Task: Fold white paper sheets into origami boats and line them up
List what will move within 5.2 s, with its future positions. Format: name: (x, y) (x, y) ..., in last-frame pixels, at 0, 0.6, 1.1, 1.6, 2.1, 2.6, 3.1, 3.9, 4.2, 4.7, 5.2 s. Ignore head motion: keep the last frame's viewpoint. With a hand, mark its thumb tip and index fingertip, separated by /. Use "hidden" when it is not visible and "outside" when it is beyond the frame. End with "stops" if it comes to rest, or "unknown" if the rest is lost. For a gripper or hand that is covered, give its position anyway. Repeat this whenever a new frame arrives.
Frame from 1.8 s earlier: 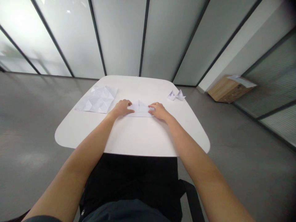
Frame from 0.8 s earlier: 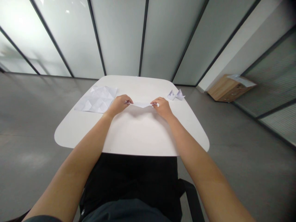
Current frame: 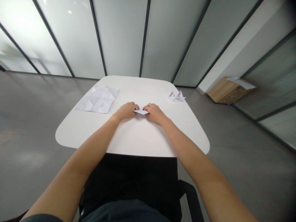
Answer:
white paper being folded into a boat: (141, 111) (141, 109) (142, 105) (141, 107) (142, 107) (142, 107) (143, 107) (144, 106) (145, 107) (144, 106) (141, 109)
left hand: (134, 112)/(139, 110) (134, 110)/(135, 109) (132, 108)/(132, 107) (130, 109)/(132, 104) (135, 109)/(138, 110) (139, 110)/(138, 108) (139, 110)/(141, 106) (142, 111)/(142, 107) (142, 109)/(143, 107) (135, 103)/(139, 100) (133, 104)/(136, 103)
right hand: (147, 113)/(143, 111) (149, 112)/(145, 110) (151, 110)/(149, 106) (153, 110)/(152, 108) (151, 109)/(147, 110) (145, 109)/(146, 108) (147, 110)/(151, 108) (146, 109)/(149, 109) (147, 106)/(150, 108) (151, 103)/(155, 94) (148, 110)/(146, 106)

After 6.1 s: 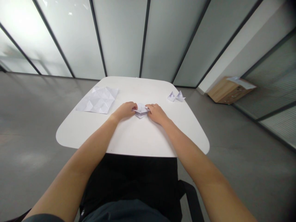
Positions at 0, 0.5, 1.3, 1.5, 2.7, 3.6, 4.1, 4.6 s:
white paper being folded into a boat: (141, 110) (141, 111) (142, 112) (142, 112) (142, 111) (142, 116) stops
left hand: (133, 111)/(136, 110) (138, 112)/(137, 112) (140, 116)/(138, 113) (141, 115)/(138, 112) (139, 111)/(140, 112) (137, 107)/(138, 110) (136, 110)/(136, 110) (137, 110)/(139, 110)
right hand: (150, 111)/(145, 106) (146, 111)/(143, 109) (148, 112)/(144, 111) (147, 113)/(144, 111) (144, 115)/(142, 114) (144, 109)/(143, 106) (141, 113)/(141, 111) (143, 109)/(140, 107)

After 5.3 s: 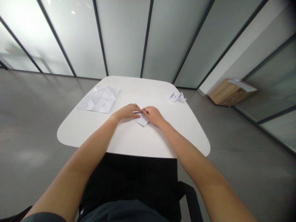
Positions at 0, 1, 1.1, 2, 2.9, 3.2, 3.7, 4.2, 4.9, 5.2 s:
white paper being folded into a boat: (142, 118) (141, 115) (140, 114) (141, 113) stops
left hand: (140, 116)/(142, 113) (137, 118)/(138, 110) (137, 115)/(138, 110) (132, 111)/(135, 107) (135, 110)/(136, 107) (132, 109)/(135, 108) (129, 111)/(134, 112) (134, 112)/(134, 112) (138, 120)/(139, 114) (140, 114)/(140, 113)
right hand: (143, 111)/(141, 112) (146, 114)/(140, 111) (145, 114)/(140, 111) (149, 112)/(147, 112) (148, 111)/(147, 108) (150, 112)/(148, 110) (153, 114)/(148, 114) (149, 113)/(146, 114) (141, 122)/(141, 115) (142, 121)/(141, 113)

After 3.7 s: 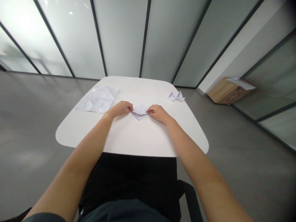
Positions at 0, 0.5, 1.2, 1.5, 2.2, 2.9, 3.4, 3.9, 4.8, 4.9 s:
white paper being folded into a boat: (140, 111) (140, 111) (140, 112) (140, 112) (143, 105) (142, 108) (140, 111) stops
left hand: (127, 110)/(132, 112) (132, 112)/(132, 111) (136, 119)/(137, 114) (138, 113)/(138, 112) (137, 107)/(138, 106) (134, 107)/(136, 105) (131, 110)/(135, 105) (133, 110)/(136, 109) (130, 110)/(134, 111) (128, 111)/(133, 112)
right hand: (151, 113)/(146, 113) (147, 113)/(145, 113) (140, 121)/(140, 114) (140, 120)/(139, 113) (147, 107)/(146, 106) (148, 109)/(145, 106) (148, 111)/(145, 110) stops

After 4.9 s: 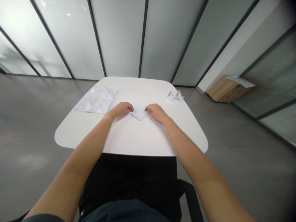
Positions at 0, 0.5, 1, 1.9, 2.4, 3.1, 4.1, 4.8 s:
left hand: (127, 111)/(132, 112) (130, 114)/(132, 112) (132, 111)/(132, 112) (131, 108)/(131, 109) (129, 110)/(130, 109) (138, 111)/(138, 106) (138, 111)/(139, 106) (135, 108)/(139, 105)
right hand: (148, 110)/(144, 111) (147, 115)/(145, 112) (147, 116)/(144, 112) (147, 110)/(145, 108) (147, 110)/(144, 109) (144, 111)/(144, 109) (145, 109)/(145, 104) (146, 107)/(142, 105)

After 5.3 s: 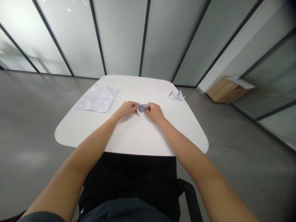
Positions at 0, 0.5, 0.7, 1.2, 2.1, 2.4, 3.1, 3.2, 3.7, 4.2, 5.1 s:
left hand: (136, 107)/(140, 106) (136, 108)/(138, 107) (134, 109)/(138, 107) (134, 110)/(136, 110) (137, 112)/(136, 110) (133, 109)/(136, 110) (138, 116)/(138, 112) (138, 117)/(138, 112) (136, 116)/(137, 112) (136, 109)/(136, 110) (136, 110)/(137, 107)
right hand: (147, 109)/(146, 109) (147, 109)/(142, 107) (147, 110)/(142, 109) (146, 111)/(142, 111) (143, 112)/(140, 108) (148, 111)/(142, 106) (143, 114)/(141, 109) (143, 115)/(141, 110) (143, 116)/(143, 113) (144, 110)/(143, 111) (142, 109)/(141, 107)

